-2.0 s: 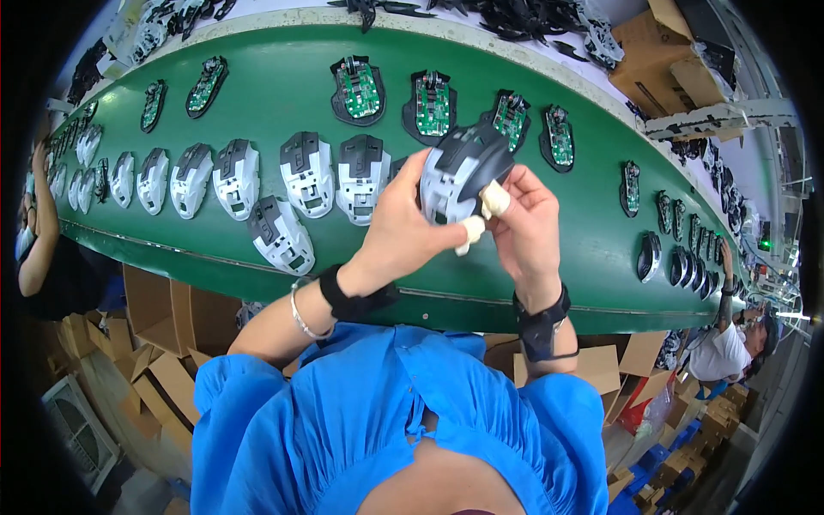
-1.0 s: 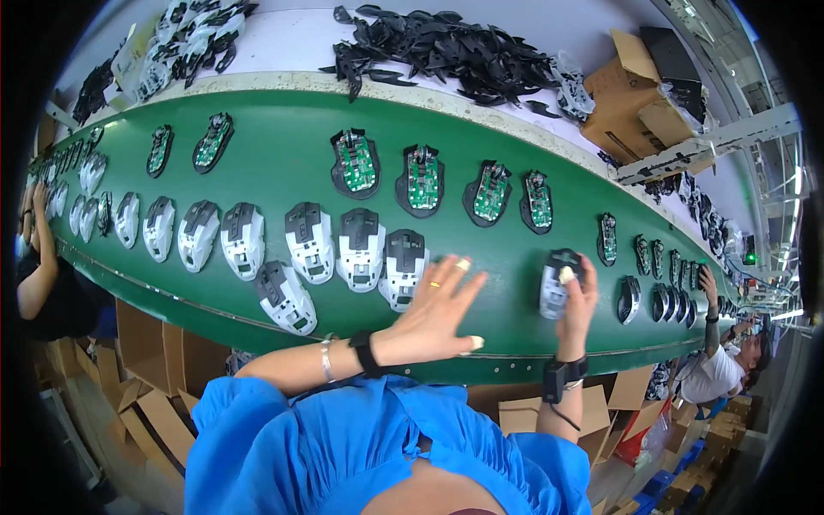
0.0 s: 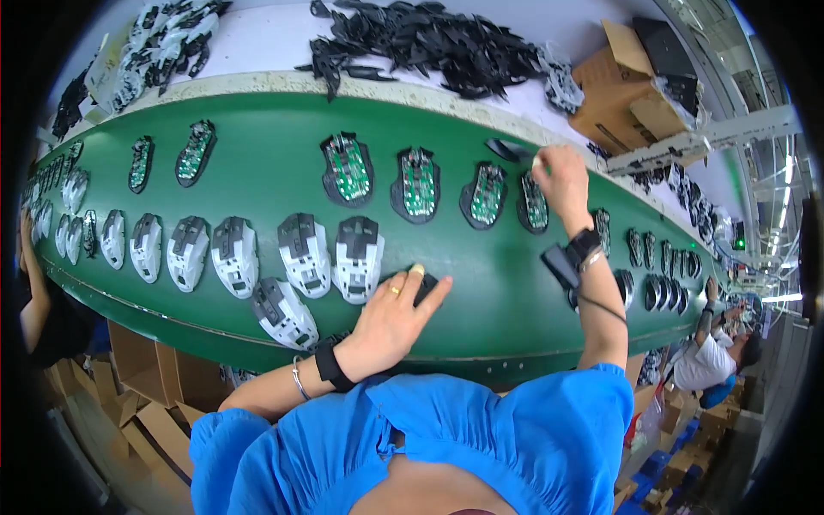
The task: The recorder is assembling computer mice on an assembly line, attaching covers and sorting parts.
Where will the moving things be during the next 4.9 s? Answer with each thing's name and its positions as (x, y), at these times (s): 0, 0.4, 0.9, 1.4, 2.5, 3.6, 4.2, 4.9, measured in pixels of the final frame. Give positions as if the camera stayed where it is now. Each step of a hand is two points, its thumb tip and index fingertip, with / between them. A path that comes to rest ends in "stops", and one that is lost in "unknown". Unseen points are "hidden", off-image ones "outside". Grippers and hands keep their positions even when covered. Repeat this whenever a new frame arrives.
grey and black mouse shell: (415, 288) (423, 309) (403, 279) (398, 280) (429, 358) (361, 329) (317, 319) (214, 233)
black mouse side cover: (509, 149) (503, 148) (524, 154) (432, 273) (446, 373) (394, 347) (355, 323) (219, 265)
black mouse side cover: hidden hidden hidden hidden hidden hidden (244, 90) (259, 54)
left hand: (411, 319)/(443, 276) (404, 327)/(421, 281) (384, 259)/(399, 244) (393, 253)/(395, 232) (418, 386)/(431, 309) (372, 364)/(353, 272) (323, 306)/(335, 253) (191, 223)/(222, 203)
right hand: (535, 168)/(541, 161) (528, 187)/(529, 171) (522, 179)/(527, 179) (437, 287)/(444, 277) (444, 380)/(443, 295) (405, 299)/(394, 287) (360, 343)/(342, 288) (284, 82)/(264, 73)

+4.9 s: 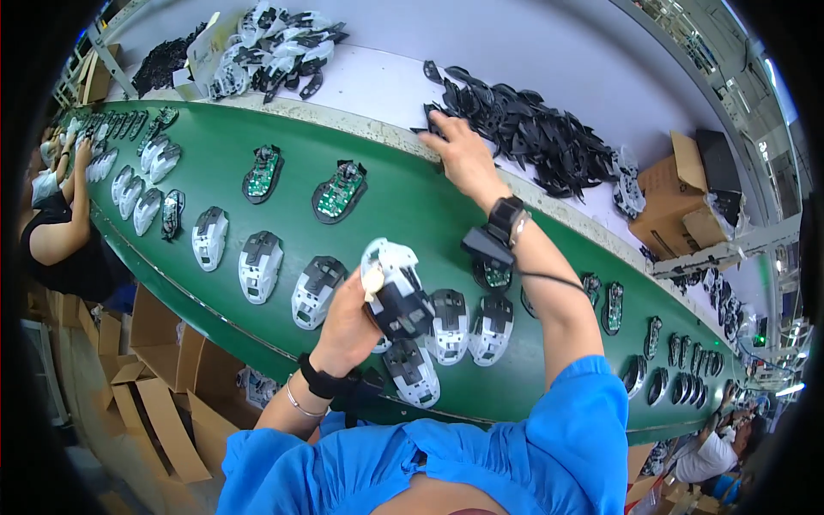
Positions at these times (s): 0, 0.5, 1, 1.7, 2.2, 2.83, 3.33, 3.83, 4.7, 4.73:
grey and black mouse shell: (397, 290) (394, 272) (424, 321) (455, 303) (477, 335) (426, 433) (426, 451) (433, 464) (393, 373) (377, 362)
black mouse side cover: (434, 121) (486, 216) (469, 335) (472, 318) (485, 359) (436, 461) (436, 476) (436, 489) hidden hidden
left hand: (363, 269)/(389, 257) (366, 255)/(386, 239) (399, 282)/(436, 275) (452, 346)/(445, 281) (461, 376)/(469, 308) (393, 457)/(425, 404) (398, 467)/(423, 416) (405, 470)/(438, 440) (372, 388)/(388, 348) (362, 384)/(372, 339)
right hand: (447, 156)/(430, 139) (484, 220)/(476, 205) (472, 342)/(467, 281) (463, 342)/(474, 307) (480, 377)/(500, 336) (435, 466)/(454, 414) (431, 479)/(454, 441) (433, 481)/(456, 456) (492, 344)/(525, 321) (487, 338)/(518, 314)

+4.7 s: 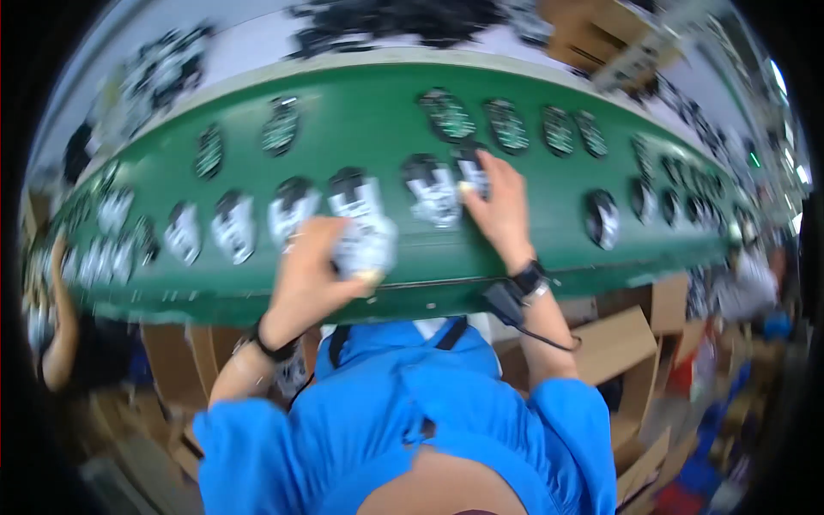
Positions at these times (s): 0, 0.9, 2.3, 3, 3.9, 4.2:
grey and black mouse shell: (364, 247) (303, 235) (260, 374) hidden hidden hidden
grey and black mouse shell: (471, 171) (410, 157) hidden hidden hidden hidden
grey and black mouse shell: (292, 210) (276, 202) hidden hidden hidden hidden
left hand: (361, 279)/(349, 225) (292, 262)/(302, 210) (272, 383)/(260, 375) (280, 297)/(291, 267) (459, 366)/(483, 340) (495, 352)/(506, 331)
right hand: (466, 190)/(484, 154) (394, 195)/(434, 137) (317, 337)/(313, 337) (205, 265)/(198, 257) (589, 338)/(583, 322) (514, 375)/(517, 365)

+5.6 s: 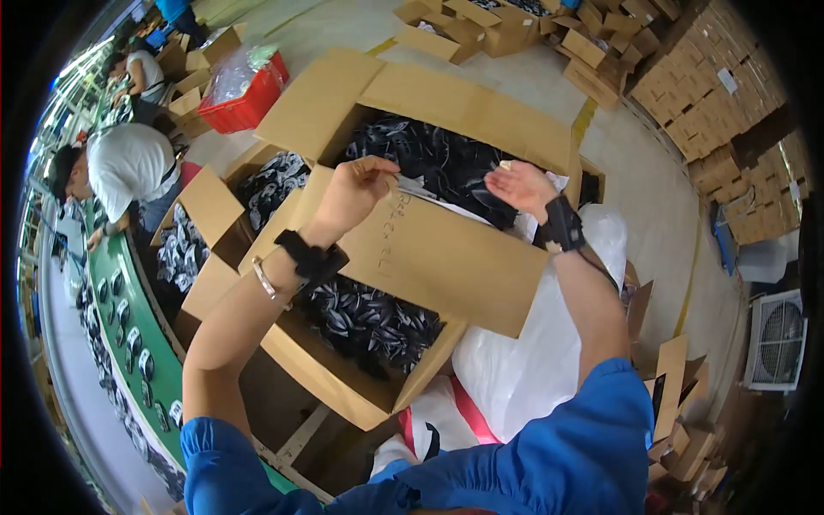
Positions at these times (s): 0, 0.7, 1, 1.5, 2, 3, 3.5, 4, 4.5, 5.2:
newspaper bundle of black plastic parts: (431, 167) (456, 161) (453, 167) (442, 171) (442, 170) (456, 162) (468, 172) (470, 173) (475, 176) (477, 179)
left hand: (381, 192)/(393, 175) (366, 177)/(372, 174) (378, 149)/(380, 142) (388, 160)/(390, 153) (388, 164)/(390, 158) (378, 150)/(383, 147) (444, 105)/(448, 89) (449, 119)/(457, 94) (444, 112)/(446, 107) (441, 121)/(444, 116)
right hand: (502, 165)/(493, 166) (562, 115)/(561, 106) (521, 117)/(520, 111) (483, 99)/(481, 116) (477, 104)/(485, 108) (486, 104)/(483, 102) (475, 127)/(472, 119) (479, 130)/(475, 121) (505, 152)/(498, 135) (553, 192)/(545, 182)

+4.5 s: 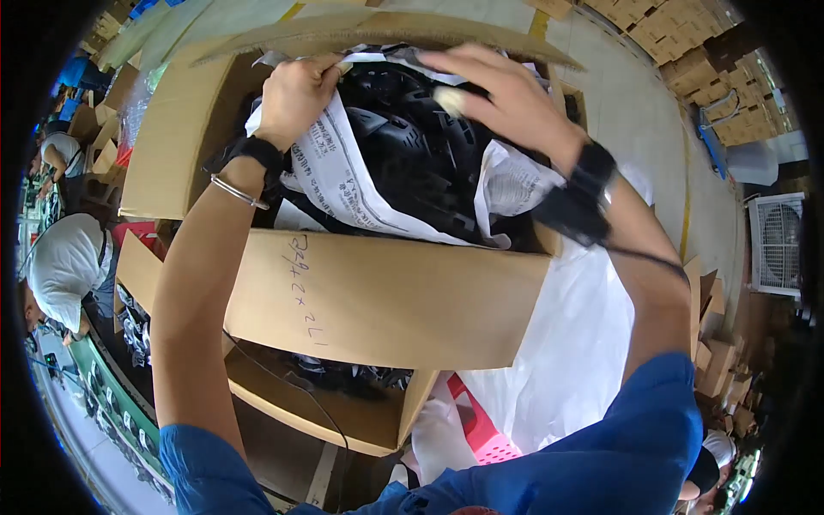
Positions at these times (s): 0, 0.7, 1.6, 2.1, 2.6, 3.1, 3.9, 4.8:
newspaper bundle of black plastic parts: (412, 148) (415, 156) (419, 135) (404, 127) (392, 159) (410, 156) (379, 152) (406, 130)
left hand: (336, 68)/(338, 60) (335, 83)/(339, 74) (356, 96)/(351, 99) (337, 54)/(331, 56) (330, 107)/(321, 103) (305, 196)/(332, 107) (245, 211)/(255, 175) (308, 62)/(299, 28)
right hand: (448, 106)/(429, 78) (542, 155)/(527, 140) (509, 58)/(508, 54) (507, 49)/(515, 65) (487, 64)/(495, 71) stops

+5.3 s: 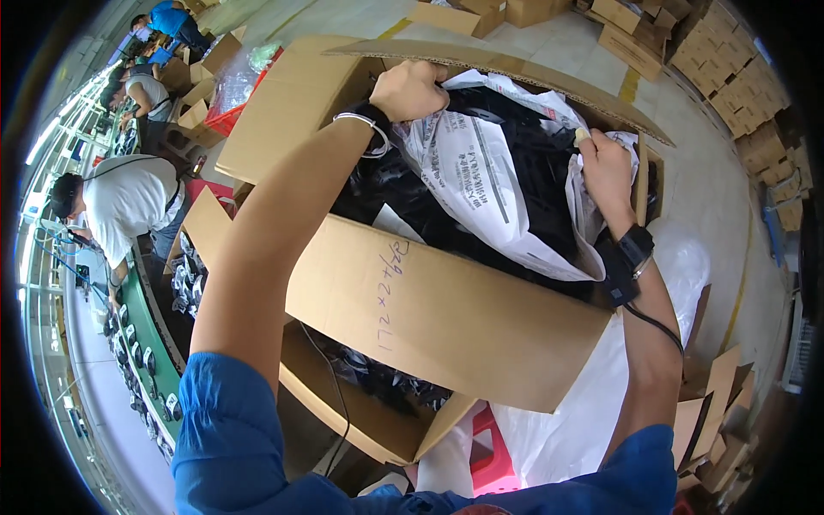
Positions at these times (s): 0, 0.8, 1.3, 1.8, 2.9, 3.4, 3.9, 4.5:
newspaper bundle of black plastic parts: (509, 174) (508, 191) (503, 185) (503, 190) (395, 228) (400, 213) (430, 226) (428, 229)
left hand: (439, 97)/(444, 84) (445, 90)/(440, 81) (419, 71)/(413, 67) (403, 59)/(400, 55) (260, 106)/(288, 90) (299, 101)/(311, 85) (324, 99)/(328, 78) (340, 161)/(346, 146)
right hand: (583, 135)/(586, 143) (579, 137)/(581, 147) (598, 117)/(602, 133) (611, 113)/(610, 127) (436, 163)/(453, 162) (461, 135)/(473, 137) (494, 186)/(492, 170) (494, 156)/(490, 152)

